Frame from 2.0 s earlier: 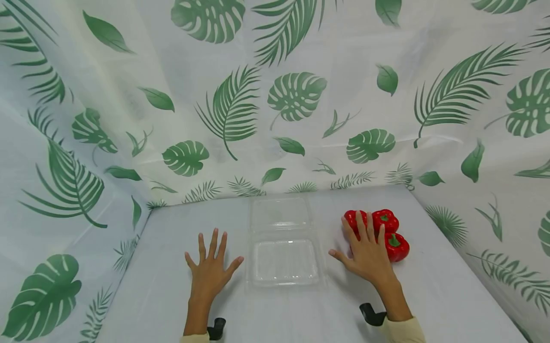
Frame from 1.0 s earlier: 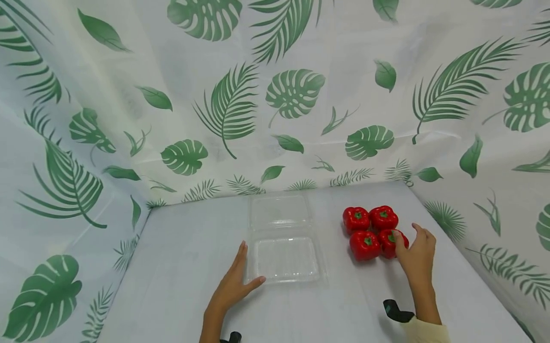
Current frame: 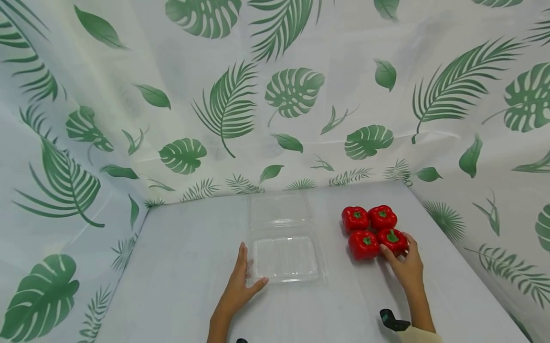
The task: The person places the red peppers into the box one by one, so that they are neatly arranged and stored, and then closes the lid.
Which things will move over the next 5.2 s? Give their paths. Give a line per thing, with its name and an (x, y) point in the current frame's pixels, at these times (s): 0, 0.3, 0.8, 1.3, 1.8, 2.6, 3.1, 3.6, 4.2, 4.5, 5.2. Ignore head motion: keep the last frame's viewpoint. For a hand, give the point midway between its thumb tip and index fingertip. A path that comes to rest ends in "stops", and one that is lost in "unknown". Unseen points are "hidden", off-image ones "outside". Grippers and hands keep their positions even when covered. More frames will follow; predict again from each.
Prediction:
red bell pepper: (393, 241) (394, 242) (409, 239) (401, 224) (333, 222) (278, 244) (268, 244) stops
right hand: (402, 239) (405, 240) (427, 239) (412, 217) (344, 220) (286, 244) (277, 243) (278, 241) stops

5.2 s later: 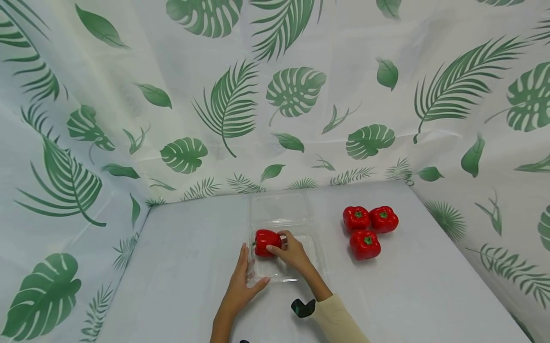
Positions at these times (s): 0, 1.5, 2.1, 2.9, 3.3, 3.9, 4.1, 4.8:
red bell pepper: (365, 245) (365, 245) (365, 245) (361, 241) (361, 239) (356, 237) (356, 237) (329, 231)
right hand: (282, 240) (286, 239) (350, 223) (370, 242) (370, 242) (366, 241) (365, 239) (336, 233)

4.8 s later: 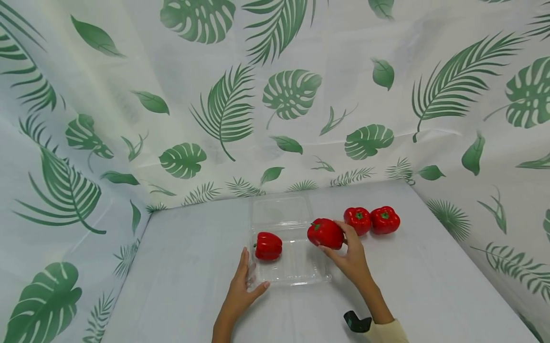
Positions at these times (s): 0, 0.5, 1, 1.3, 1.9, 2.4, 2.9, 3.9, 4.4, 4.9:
red bell pepper: (326, 233) (313, 234) (308, 234) (305, 236) (302, 238) (300, 239) stops
right hand: (337, 235) (324, 234) (318, 234) (315, 234) (312, 236) (310, 237) (309, 239) (311, 240) (310, 240) (314, 236)

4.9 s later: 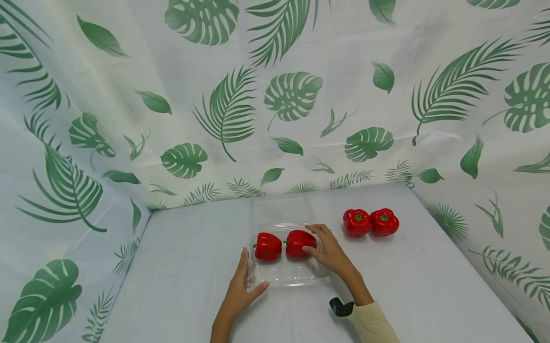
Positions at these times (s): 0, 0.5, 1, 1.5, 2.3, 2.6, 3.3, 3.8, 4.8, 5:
red bell pepper: (384, 223) (384, 223) (384, 223) (384, 223) (388, 228) (388, 228) (394, 229) (398, 224) (339, 224) (326, 228)
right hand: (313, 237) (337, 225) (384, 219) (392, 229) (399, 229) (398, 228) (406, 225) (408, 220) (348, 222) (335, 228)

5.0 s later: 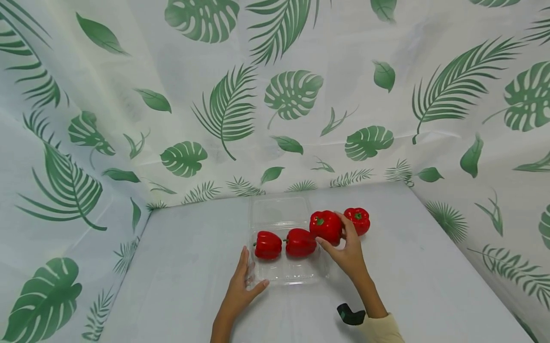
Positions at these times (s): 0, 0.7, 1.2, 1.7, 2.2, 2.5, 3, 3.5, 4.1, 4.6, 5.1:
red bell pepper: (326, 227) (300, 246) (285, 255) (272, 262) (271, 265) stops
right hand: (335, 226) (305, 245) (290, 253) (277, 263) stops

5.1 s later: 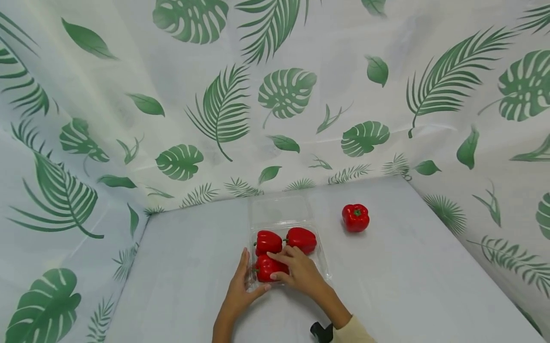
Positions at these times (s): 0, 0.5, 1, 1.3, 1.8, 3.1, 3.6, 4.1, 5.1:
right hand: (279, 265) (281, 266) (287, 261) (299, 258) (321, 246) (365, 223) stops

